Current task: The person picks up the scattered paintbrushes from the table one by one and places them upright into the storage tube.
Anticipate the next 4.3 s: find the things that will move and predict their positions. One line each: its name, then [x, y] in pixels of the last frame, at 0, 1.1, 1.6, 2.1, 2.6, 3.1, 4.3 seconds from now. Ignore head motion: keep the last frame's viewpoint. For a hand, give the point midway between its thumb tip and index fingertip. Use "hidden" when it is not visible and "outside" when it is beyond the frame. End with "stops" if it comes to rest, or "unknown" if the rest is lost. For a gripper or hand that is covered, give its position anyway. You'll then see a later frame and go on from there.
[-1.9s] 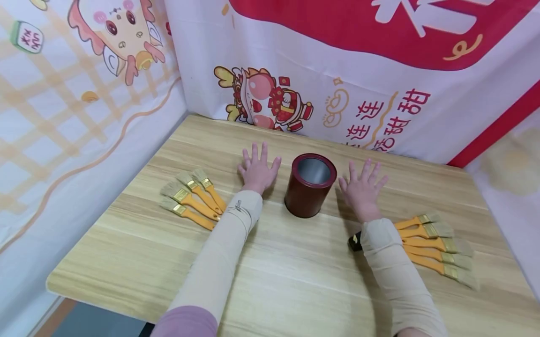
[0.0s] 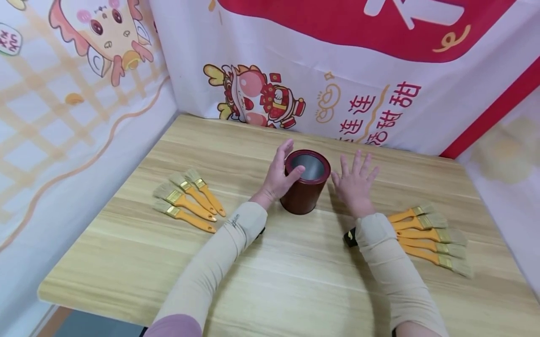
left hand: [293, 151] [300, 163] [303, 167] unknown

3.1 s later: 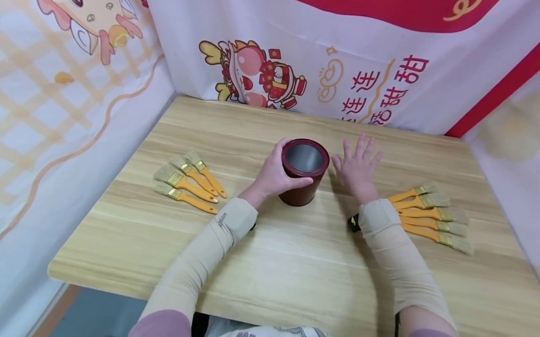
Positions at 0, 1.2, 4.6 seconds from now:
right hand: [335, 148] [342, 156] unknown

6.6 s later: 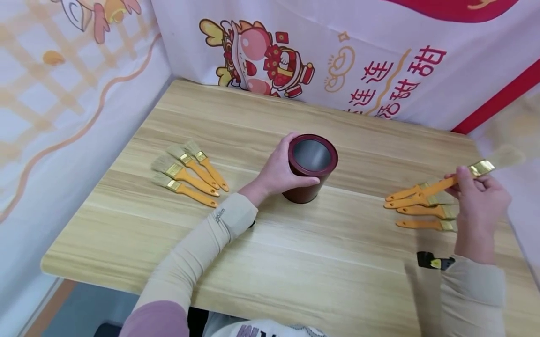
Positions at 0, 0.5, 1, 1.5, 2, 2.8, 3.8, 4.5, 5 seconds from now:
orange-handled paintbrush: [456, 179] [454, 170] [451, 155] [435, 147] [429, 140] [399, 113] [330, 146] [313, 159] [313, 159]
right hand: [454, 166] [448, 157] [441, 145] [423, 142] [416, 134] [382, 111] [322, 144] [404, 191] [430, 232]

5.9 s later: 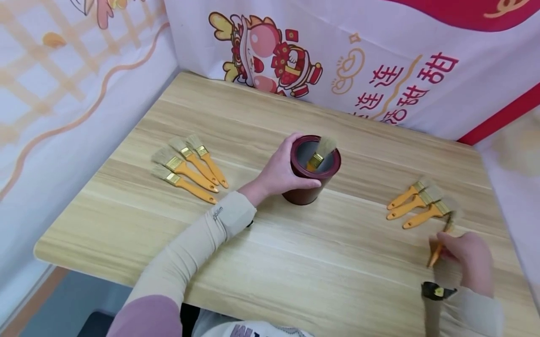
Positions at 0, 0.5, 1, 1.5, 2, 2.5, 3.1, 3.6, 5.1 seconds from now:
orange-handled paintbrush: [443, 236] [451, 224] [452, 214] [444, 194] [436, 182] [427, 177] [427, 161] [416, 143] [332, 159]
right hand: [435, 244] [435, 234] [430, 223] [422, 200] [414, 188] [405, 185] [399, 168] [380, 151] [329, 158]

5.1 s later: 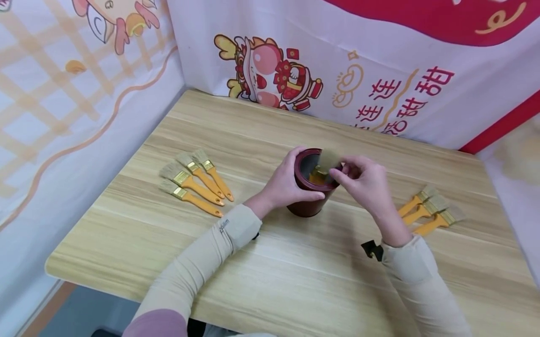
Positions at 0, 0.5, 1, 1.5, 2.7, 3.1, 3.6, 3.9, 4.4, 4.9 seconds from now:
orange-handled paintbrush: [334, 169] [315, 167] stops
wide orange-handled paintbrush: [439, 221] [439, 221] [439, 221] [433, 224] [452, 230] [454, 220] [451, 191] [445, 180] [433, 159] [412, 147]
right hand: [331, 168] [371, 183] [438, 224] [428, 226] [445, 238] [448, 230] [439, 203] [435, 189] [419, 168] [397, 157]

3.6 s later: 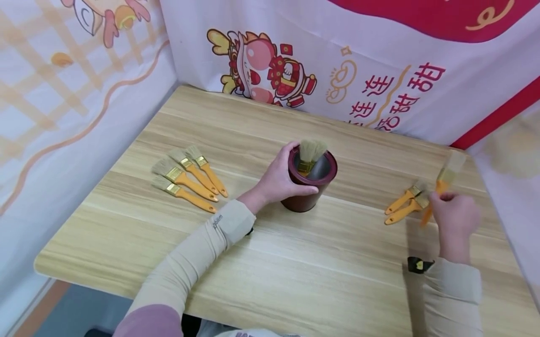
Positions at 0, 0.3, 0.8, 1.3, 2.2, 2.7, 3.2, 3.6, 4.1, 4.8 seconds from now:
wide orange-handled paintbrush: [442, 185] [436, 174] [424, 153] [404, 141] [392, 127] [354, 127] [339, 138] [318, 159] [316, 167] [316, 167]
right hand: [430, 197] [427, 184] [411, 163] [390, 152] [373, 139] [339, 140] [327, 149] [320, 155] [357, 154] [413, 209]

